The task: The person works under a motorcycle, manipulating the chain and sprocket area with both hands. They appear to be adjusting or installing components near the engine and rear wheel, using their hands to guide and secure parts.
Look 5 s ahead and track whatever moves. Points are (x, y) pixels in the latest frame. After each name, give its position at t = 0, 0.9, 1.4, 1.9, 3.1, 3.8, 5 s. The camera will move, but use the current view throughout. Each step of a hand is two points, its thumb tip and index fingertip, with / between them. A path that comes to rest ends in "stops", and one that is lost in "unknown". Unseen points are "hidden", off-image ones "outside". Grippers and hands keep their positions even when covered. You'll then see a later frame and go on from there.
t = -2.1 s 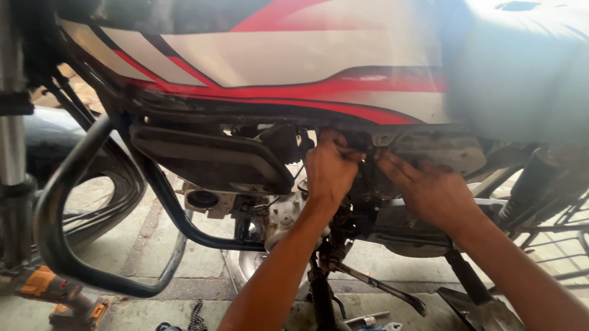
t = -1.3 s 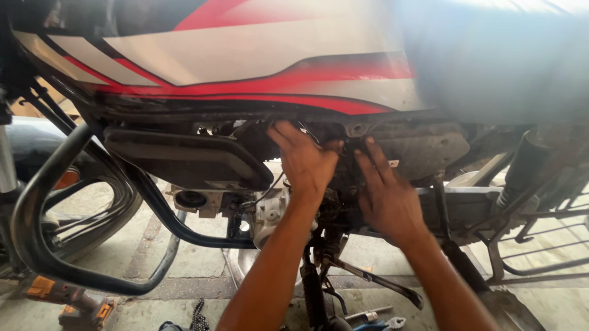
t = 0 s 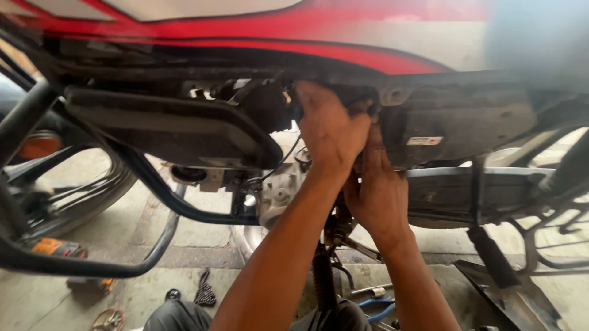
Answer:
black wiring cable: (344, 96) (328, 129) stops
left hand: (369, 109)/(316, 88) (176, 318)/(143, 291) (214, 330)/(198, 301) (290, 308)/(267, 266) unknown
right hand: (349, 169)/(379, 123) (375, 311)/(397, 279) outside/(364, 306) outside (346, 190)/(345, 195) (396, 273)/(394, 269) (330, 215)/(327, 202)

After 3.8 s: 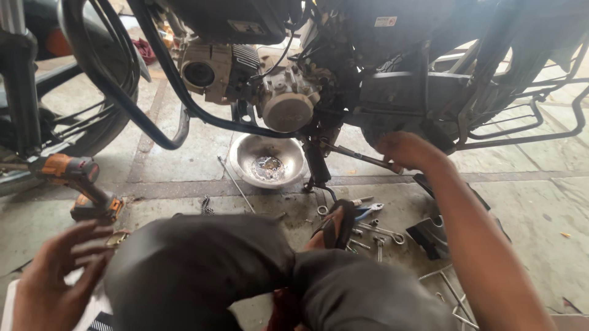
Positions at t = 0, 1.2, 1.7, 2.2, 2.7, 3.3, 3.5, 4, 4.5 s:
black wiring cable: (311, 41) (311, 41) (298, 57) (287, 60) (280, 67) stops
left hand: (116, 245)/(96, 212) (303, 102)/(308, 99) (307, 81)/(305, 82) (303, 83)/(303, 85) (302, 96)/(299, 94) (307, 97)/(304, 97) (307, 98)/(306, 97) (305, 101)/(298, 98) (304, 103)/(300, 100)
right hand: (373, 144)/(372, 148) (317, 124)/(314, 115) (305, 109)/(303, 106) (302, 105)/(301, 103) (302, 109)/(300, 105) (302, 109)/(302, 103) (302, 110)/(301, 105) (309, 106)/(305, 104) (307, 104)/(305, 105)

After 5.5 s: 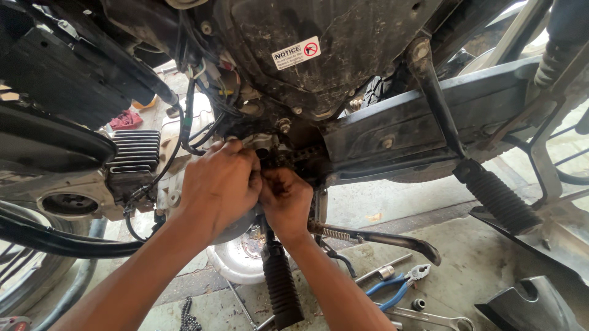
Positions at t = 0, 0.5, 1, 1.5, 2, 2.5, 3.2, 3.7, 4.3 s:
left hand: (254, 177)/(248, 171) (251, 173)/(256, 172) (252, 171)/(253, 170) (255, 169)/(254, 165) (250, 171)/(252, 172) (252, 179)/(252, 174) (252, 174)/(248, 171) (252, 174)/(249, 173) (235, 160)/(243, 158)

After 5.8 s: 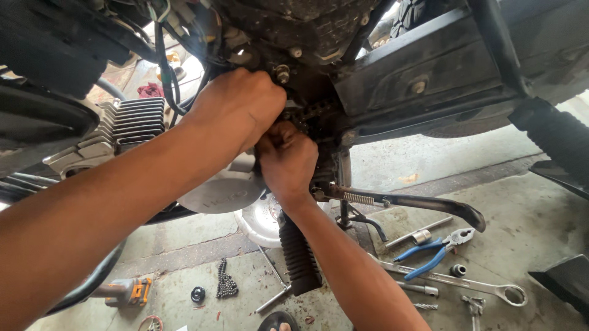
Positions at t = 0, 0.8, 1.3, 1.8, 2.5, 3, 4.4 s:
left hand: (246, 121)/(253, 118) (245, 123)/(252, 115) (242, 118)/(251, 115) (246, 116)/(254, 111) (248, 113)/(258, 108) (251, 113)/(261, 107) (251, 116)/(258, 111)
right hand: (264, 133)/(266, 139) (268, 132)/(268, 132) (268, 132)/(264, 130) (266, 130)/(263, 126) (266, 129)/(264, 126) (268, 129)/(265, 125) (266, 133)/(263, 130)

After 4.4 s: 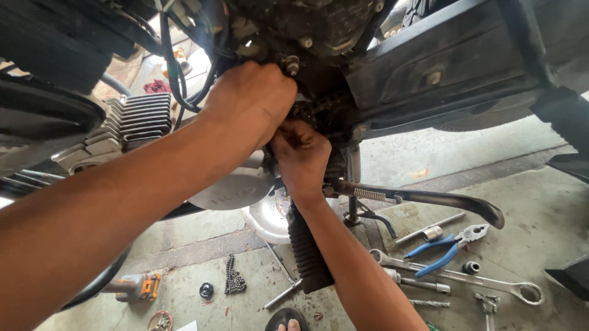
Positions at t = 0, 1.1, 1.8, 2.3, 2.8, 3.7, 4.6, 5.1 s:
left hand: (261, 112)/(268, 107) (263, 113)/(270, 105) (263, 112)/(269, 107) (262, 114)/(267, 108) (264, 109)/(268, 103) (265, 111)/(271, 103) (271, 104)/(275, 99) (273, 103)/(280, 99)

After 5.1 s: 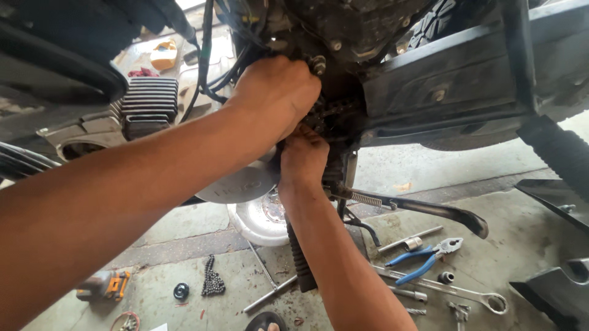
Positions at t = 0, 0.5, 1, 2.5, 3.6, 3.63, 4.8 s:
right hand: (288, 129)/(281, 120) (291, 135)/(287, 119) (283, 125)/(280, 124) (289, 131)/(296, 123) (305, 122)/(304, 119) (305, 122)/(303, 120) (298, 129)/(292, 116)

